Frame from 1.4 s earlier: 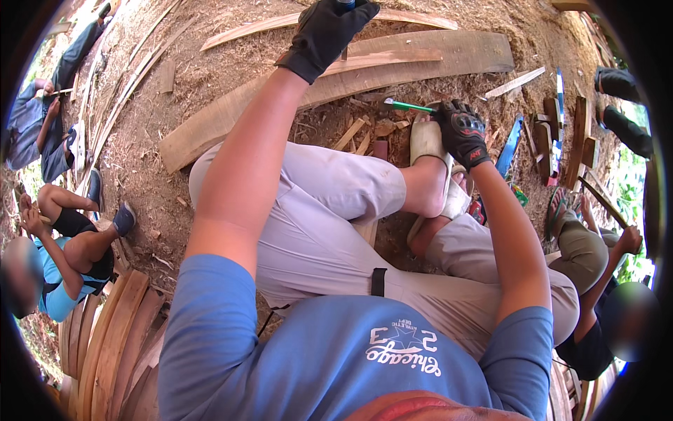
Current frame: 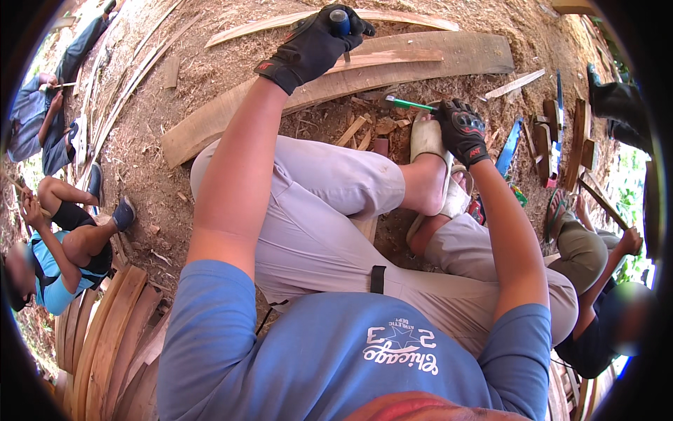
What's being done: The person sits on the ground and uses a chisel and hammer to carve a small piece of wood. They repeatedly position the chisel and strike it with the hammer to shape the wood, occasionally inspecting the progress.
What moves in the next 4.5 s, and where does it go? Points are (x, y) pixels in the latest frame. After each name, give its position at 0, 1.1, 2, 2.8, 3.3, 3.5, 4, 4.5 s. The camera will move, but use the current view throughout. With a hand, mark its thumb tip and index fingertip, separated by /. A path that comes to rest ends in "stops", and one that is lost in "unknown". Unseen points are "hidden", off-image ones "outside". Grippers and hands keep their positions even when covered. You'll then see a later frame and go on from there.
green-handled hammer: (416, 105) (415, 105) (430, 14) (395, 49) (437, 19) (386, 60) (438, 72) (439, 73)
blue-handled chisel: (342, 28) (341, 29) (348, 35) (355, 38) (342, 34) (352, 42) (345, 39) (308, 38)
left hand: (361, 37)/(353, 33) (361, 37)/(356, 35) (366, 45)/(362, 41) (365, 49)/(361, 46) (364, 45)/(359, 43) (362, 49)/(354, 47) (366, 48)/(358, 48) (316, 38)/(309, 31)
right hand: (441, 116)/(440, 109) (439, 114)/(440, 109) (462, 98)/(462, 48) (444, 127)/(437, 87) (448, 116)/(456, 66) (433, 126)/(433, 85) (451, 112)/(450, 98) (454, 113)/(453, 102)

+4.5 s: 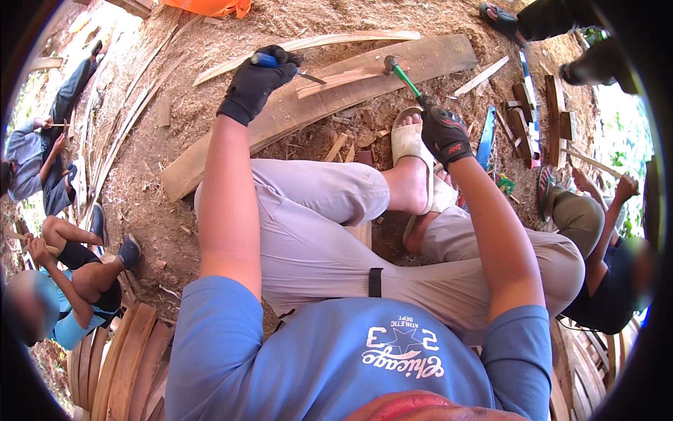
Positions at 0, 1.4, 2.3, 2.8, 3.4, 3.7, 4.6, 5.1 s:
green-handled hammer: (407, 81) (408, 82) (406, 81) (440, 34) (407, 43) (416, 38) (419, 43) (415, 79)
blue-handled chisel: (286, 68) (345, 50) (346, 51) (349, 49) (350, 47) (348, 48) (346, 50) (342, 54)
left hand: (293, 67)/(286, 62) (354, 59)/(353, 53) (357, 60)/(355, 55) (362, 60)/(355, 53) (364, 60)/(357, 53) (357, 57)/(354, 51) (356, 61)/(352, 56) (355, 66)/(350, 60)
right hand: (426, 116)/(424, 106) (421, 118)/(421, 108) (421, 117)/(421, 107) (443, 80)/(441, 52) (438, 100)/(439, 67) (442, 90)/(444, 60) (439, 91)/(439, 75) (431, 108)/(430, 103)

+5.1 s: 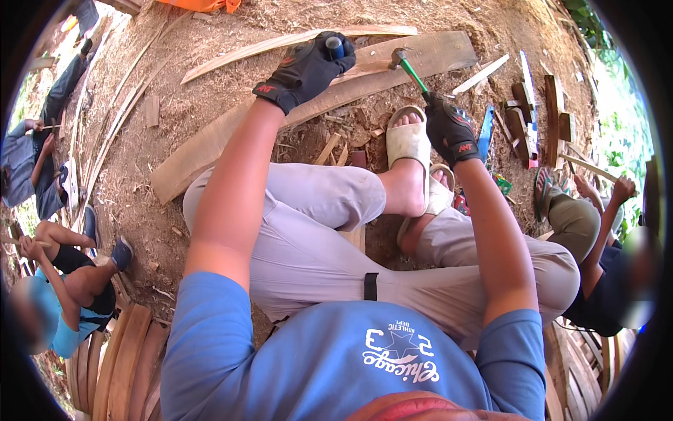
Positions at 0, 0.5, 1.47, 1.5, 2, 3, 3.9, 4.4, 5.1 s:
green-handled hammer: (414, 77) (436, 75) (421, 72) (423, 69) (468, 91) stops
blue-handled chisel: (336, 51) (324, 17) (376, 117) stops
flat wooden strip: (352, 73) (352, 73) (341, 71) (339, 71) (382, 68) (390, 5) (385, 24) stops
left hand: (350, 62)/(345, 56) (286, 15)/(286, 15) (308, 82)/(310, 75) (308, 84)/(308, 77) (367, 83)/(357, 95) (363, 53)/(354, 77) (334, 28)/(360, 76) (352, 41)/(361, 78) (335, 31)/(354, 71)
right hand: (430, 107)/(428, 101) (426, 114)/(428, 107) (437, 104)/(437, 101) (442, 101)/(442, 100) (406, 107)/(414, 110) (386, 111)/(389, 127) (391, 112)/(394, 128) stops

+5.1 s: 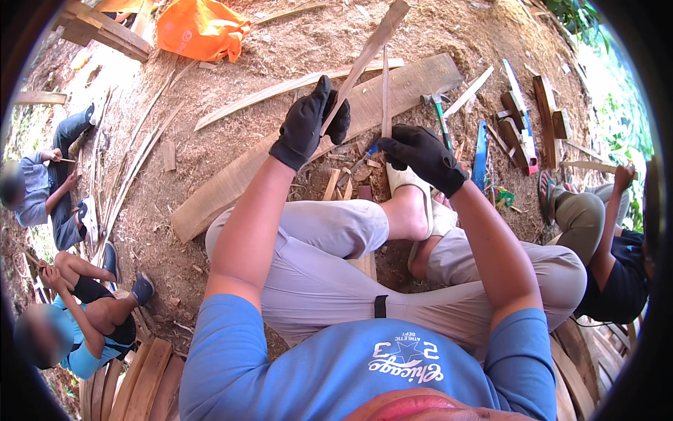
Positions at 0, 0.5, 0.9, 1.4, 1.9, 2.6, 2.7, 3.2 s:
flat wooden strip: (361, 65) (377, 74) (373, 76) (370, 87) (341, 69) (374, 127) (374, 129) (363, 127)
thin pointed wood sliver: (386, 97) (396, 99) (393, 101) (393, 111) (379, 108) hidden hidden hidden
left hand: (322, 80)/(344, 113) (324, 79)/(357, 120) (318, 76)/(357, 119) (360, 111)/(359, 130) (318, 90)/(315, 101) (338, 129)/(344, 140) (340, 129)/(348, 139) (313, 92)/(327, 121)
right hand: (383, 144)/(388, 156) (387, 146)/(386, 150) (385, 149)/(384, 153) (388, 157)/(387, 156) (397, 147)/(399, 147) (417, 134)/(425, 106) (417, 135)/(419, 113) (422, 136)/(421, 121)

